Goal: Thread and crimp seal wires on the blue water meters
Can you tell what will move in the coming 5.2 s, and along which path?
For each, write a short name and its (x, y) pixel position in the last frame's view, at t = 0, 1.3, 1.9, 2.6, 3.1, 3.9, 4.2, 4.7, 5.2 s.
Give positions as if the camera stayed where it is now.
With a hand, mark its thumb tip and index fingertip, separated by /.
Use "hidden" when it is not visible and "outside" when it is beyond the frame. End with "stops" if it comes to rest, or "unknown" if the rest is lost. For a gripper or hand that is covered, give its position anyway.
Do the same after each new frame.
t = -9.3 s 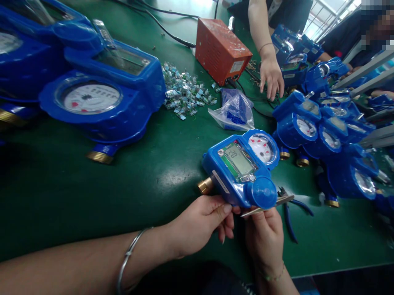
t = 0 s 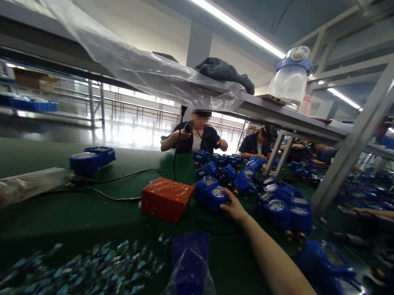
blue water meter: (328, 268) (328, 268) (336, 274) (258, 212) (249, 197) (262, 213) stops
right hand: (222, 201)/(222, 191) (252, 226)/(251, 214) outside/(364, 283) (260, 219)/(272, 208) (252, 210)/(262, 199) outside outside outside unknown

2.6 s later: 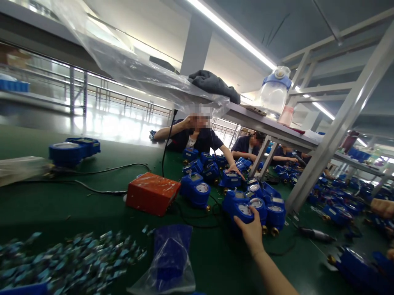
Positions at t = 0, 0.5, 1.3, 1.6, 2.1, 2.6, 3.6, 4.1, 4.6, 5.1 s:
blue water meter: (238, 210) (232, 197) (241, 210) stops
right hand: (239, 216)/(251, 207) (233, 208)/(244, 198) outside outside outside unknown

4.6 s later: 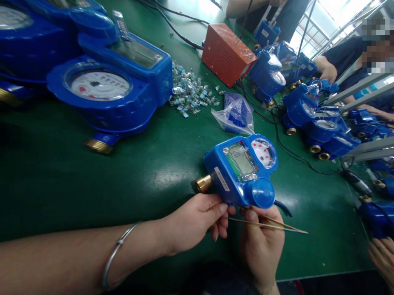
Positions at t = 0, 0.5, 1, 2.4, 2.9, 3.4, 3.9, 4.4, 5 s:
blue water meter with LCD: (240, 171) (240, 171) (240, 171) (241, 169) (241, 171) (241, 160) (238, 167) (243, 179) (248, 177)
long metal tweezers: (269, 224) (277, 242) (260, 252) (270, 231) (270, 230) (292, 215) (330, 224) (339, 239) (340, 147)
left hand: (232, 206)/(231, 217) (232, 206)/(231, 217) (235, 206)/(230, 221) (232, 205)/(231, 217) (231, 208)/(233, 218) (230, 202)/(231, 209) (237, 228)/(225, 247) (216, 161)/(213, 175) (258, 217)/(257, 227)
right hand: (250, 214)/(251, 212) (252, 220)/(257, 221) (240, 226)/(246, 220) (250, 218)/(257, 217) (250, 222)/(256, 223) (269, 211)/(264, 211) (299, 209)/(290, 206) (298, 206)/(286, 203) (316, 139)/(301, 144)

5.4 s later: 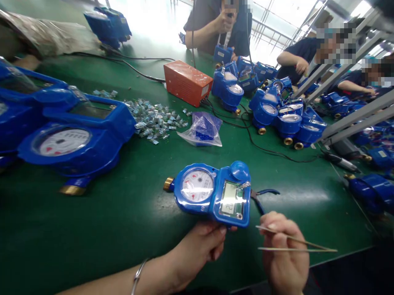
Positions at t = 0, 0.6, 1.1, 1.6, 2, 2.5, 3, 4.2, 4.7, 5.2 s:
blue water meter with LCD: (212, 193) (215, 193) (216, 194) (218, 194) (218, 195) (218, 194) (219, 194) (220, 193) (219, 193) (220, 197)
long metal tweezers: (297, 244) (268, 266) (267, 267) (270, 264) (263, 270) (264, 239) (263, 269) (269, 242) (268, 269) (270, 254)
left hand: (230, 228)/(229, 244) (230, 229)/(224, 250) (229, 229)/(224, 250) (228, 229)/(223, 253) (229, 232)/(224, 252) (229, 232)/(225, 251) (229, 230)/(228, 246) (230, 231)/(232, 247) (229, 231)/(224, 256) (228, 238)/(222, 259)
right hand: (279, 230)/(272, 229) (245, 246)/(240, 240) (244, 245)/(238, 241) (245, 245)/(239, 239) (240, 244)/(236, 245) (246, 237)/(240, 238) (243, 248)/(237, 237) (248, 235)/(241, 235) (244, 248)/(238, 239) (243, 244)/(238, 245)

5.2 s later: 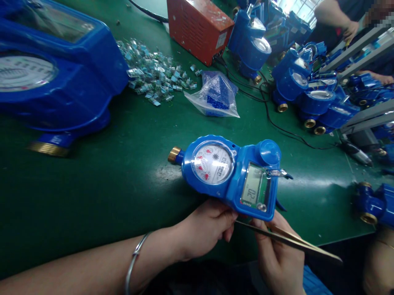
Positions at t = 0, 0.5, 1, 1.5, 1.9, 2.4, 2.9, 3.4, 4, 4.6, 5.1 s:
blue water meter with LCD: (230, 175) (230, 172) (229, 171) (227, 173) (225, 171) stops
long metal tweezers: (288, 239) (276, 220) (289, 246) (307, 235) (282, 205) (283, 203) (282, 203) (285, 212) (273, 201) (265, 188) (269, 183)
left hand: (239, 218)/(232, 239) (242, 213)/(242, 229) (242, 210)/(245, 221) (214, 211)/(219, 219) (208, 197)/(217, 210) (209, 194)/(215, 209) (208, 193)/(209, 213) (206, 194)/(207, 214) (207, 195)/(206, 215) (211, 203)/(221, 217) (210, 198)/(222, 209)
right hand: (256, 225)/(250, 226) (257, 217)/(254, 212) (263, 240)/(255, 233) (243, 211)/(237, 211) (236, 198)/(232, 204) (236, 197)/(230, 199) (236, 197)/(230, 201) (233, 199)/(225, 200) (224, 195)/(216, 198) (228, 191)/(220, 198) (230, 189)/(221, 194)

